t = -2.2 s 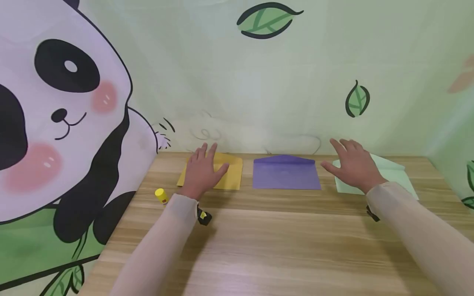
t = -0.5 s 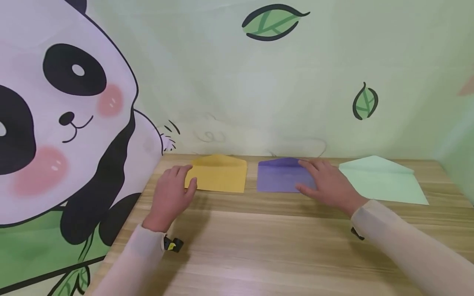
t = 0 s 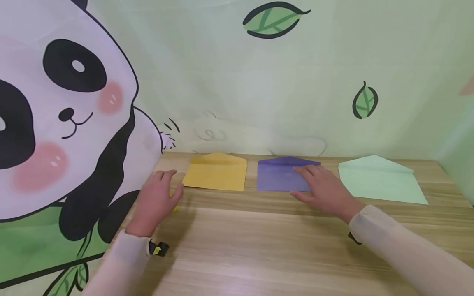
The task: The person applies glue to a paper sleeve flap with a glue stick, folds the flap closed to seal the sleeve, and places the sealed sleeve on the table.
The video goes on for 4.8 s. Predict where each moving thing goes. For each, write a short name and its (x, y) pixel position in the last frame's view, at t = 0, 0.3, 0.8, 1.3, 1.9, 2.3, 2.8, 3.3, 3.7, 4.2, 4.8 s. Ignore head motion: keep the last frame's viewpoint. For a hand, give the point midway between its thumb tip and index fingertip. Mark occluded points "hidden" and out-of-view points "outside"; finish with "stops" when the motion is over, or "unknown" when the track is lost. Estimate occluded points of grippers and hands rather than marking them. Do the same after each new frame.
yellow glue stick: (176, 209) (176, 209) (176, 209) (174, 204) (182, 199) (198, 199) (221, 200) (248, 211) (262, 224) (265, 224) (266, 226)
yellow glue stick cap: (165, 193) (165, 193) (165, 193) (164, 194) (172, 194) (183, 196) (203, 199) (226, 209) (241, 224) (243, 224) hidden
left hand: (181, 176) (174, 180) (174, 186) (173, 189) (182, 191) (194, 194) (214, 196) (236, 208) (251, 221) (251, 219) (246, 222)
right hand: (286, 179) (285, 180) (288, 183) (289, 184) (290, 184) (288, 186) (279, 193) (264, 206) (254, 218) (258, 221) (262, 222)

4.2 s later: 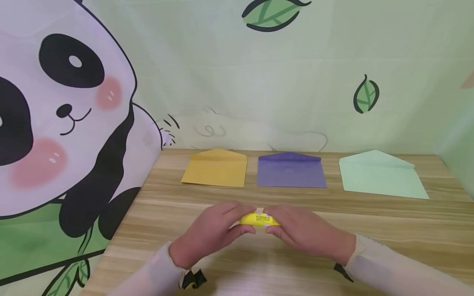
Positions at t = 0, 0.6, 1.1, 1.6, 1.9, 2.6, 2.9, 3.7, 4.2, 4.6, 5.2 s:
yellow glue stick: (265, 220) (267, 221) (268, 224) (271, 229) (273, 231) (273, 234) (277, 230) (282, 227) (285, 236) (282, 241) (286, 242)
yellow glue stick cap: (244, 220) hidden hidden hidden hidden hidden hidden hidden hidden (257, 242) (259, 241)
left hand: (252, 214) (246, 218) (246, 222) (249, 228) (251, 231) (251, 232) (255, 227) (261, 223) (264, 232) (259, 240) (264, 241)
right hand: (258, 217) (262, 218) (265, 219) (268, 222) (271, 224) (271, 227) (274, 225) (275, 221) (276, 232) (277, 237) (281, 235)

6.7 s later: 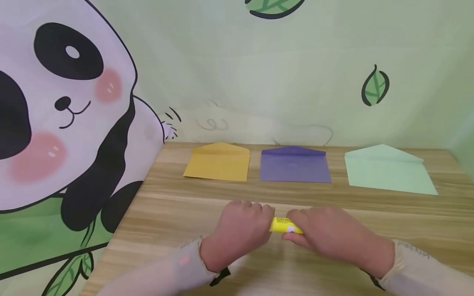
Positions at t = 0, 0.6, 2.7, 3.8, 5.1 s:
yellow glue stick: (287, 226) (286, 228) (328, 214) (329, 220) (329, 214)
yellow glue stick cap: hidden hidden (239, 198) (171, 185) (157, 193)
left hand: (257, 213) (256, 214) (241, 203) (177, 182) (183, 179)
right hand: (283, 227) (283, 228) (313, 215) (316, 220) (316, 213)

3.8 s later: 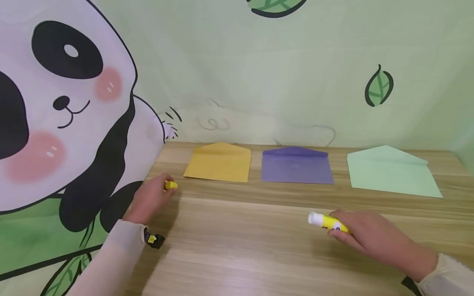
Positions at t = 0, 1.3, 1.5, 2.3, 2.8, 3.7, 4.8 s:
yellow glue stick: (331, 223) (331, 217) (328, 210) (297, 206) (295, 205) (291, 199) (295, 213)
yellow glue stick cap: (171, 186) (157, 194) stops
left hand: (177, 183) (183, 180) (208, 179) (282, 203) (280, 201) (277, 197) (281, 210)
right hand: (318, 223) (317, 215) (316, 209) (291, 204) (292, 202) (302, 193) (305, 208)

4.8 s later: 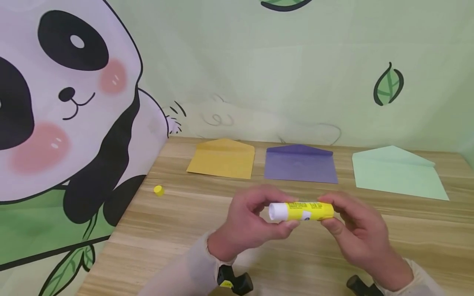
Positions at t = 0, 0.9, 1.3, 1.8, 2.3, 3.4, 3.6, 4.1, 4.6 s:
yellow glue stick: (301, 211) (303, 219) (302, 213) (301, 216) (300, 213) (300, 217) (299, 216) (299, 215) (311, 211)
left hand: (286, 208) (292, 215) (289, 210) (290, 213) (290, 211) (290, 214) (289, 212) (288, 208) (251, 180)
right hand: (312, 207) (311, 211) (312, 207) (309, 206) (308, 202) (304, 214) (301, 216) (300, 215) (309, 212)

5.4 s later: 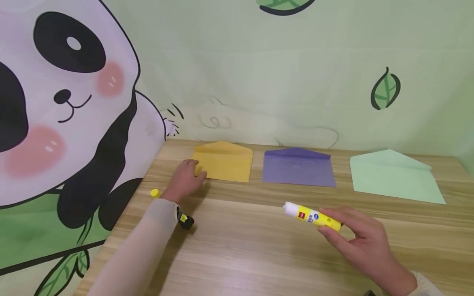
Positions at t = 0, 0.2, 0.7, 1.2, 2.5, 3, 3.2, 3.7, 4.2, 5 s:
yellow glue stick: (313, 216) (313, 216) (311, 220) (309, 222) (318, 222) stops
yellow paper envelope: (220, 162) (220, 162) (220, 162) (220, 162) (224, 181) (225, 192) (227, 196) (234, 204) (256, 208) (290, 221)
left hand: (202, 166) (202, 165) (201, 165) (202, 169) (203, 188) (202, 199) (203, 202) (211, 207) (231, 216) (253, 224)
right hand: (310, 215) (310, 215) (310, 217) (308, 219) (317, 220) stops

